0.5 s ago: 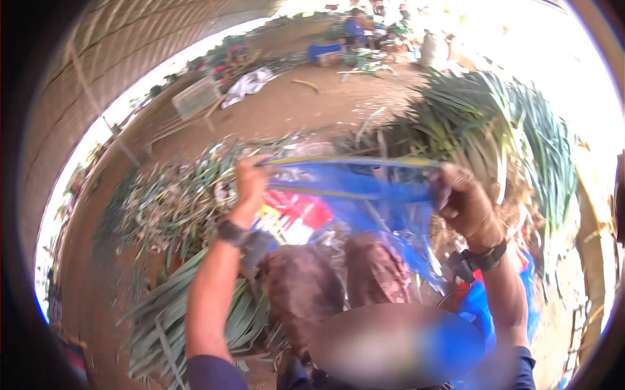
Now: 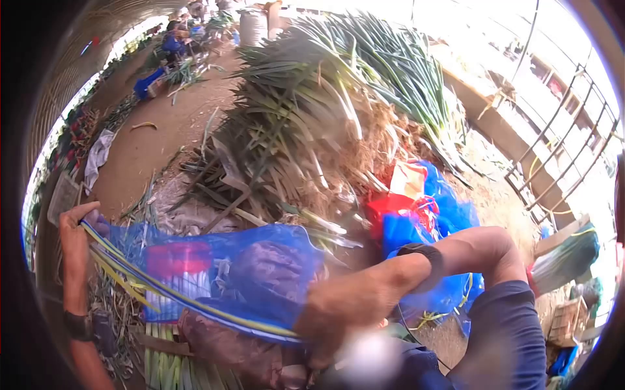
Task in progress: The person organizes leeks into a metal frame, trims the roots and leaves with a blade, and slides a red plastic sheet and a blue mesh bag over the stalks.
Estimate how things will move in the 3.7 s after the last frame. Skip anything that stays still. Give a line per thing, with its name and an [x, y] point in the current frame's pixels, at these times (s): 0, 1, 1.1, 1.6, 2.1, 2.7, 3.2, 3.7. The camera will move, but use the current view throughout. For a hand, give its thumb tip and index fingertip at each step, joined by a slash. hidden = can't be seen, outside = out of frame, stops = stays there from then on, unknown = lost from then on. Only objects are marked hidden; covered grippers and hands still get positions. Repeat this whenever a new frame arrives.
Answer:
blue mesh bag with yellow drawstring: [220, 273] [163, 175] [161, 184] [185, 233] [181, 251] [175, 254] [181, 268] [182, 282]
left hand: [94, 209]/[95, 204] [105, 168]/[102, 165] [130, 196]/[131, 195] [153, 263]/[157, 267] [145, 279]/[145, 284] [143, 272]/[142, 272] [144, 294]/[145, 297] [144, 302]/[145, 306]
right hand: [316, 358]/[327, 336] [153, 113]/[157, 117] [156, 152]/[161, 155] [205, 255]/[213, 258] [186, 282]/[186, 279] [181, 282]/[179, 279] [228, 296]/[230, 298] [221, 327]/[226, 328]

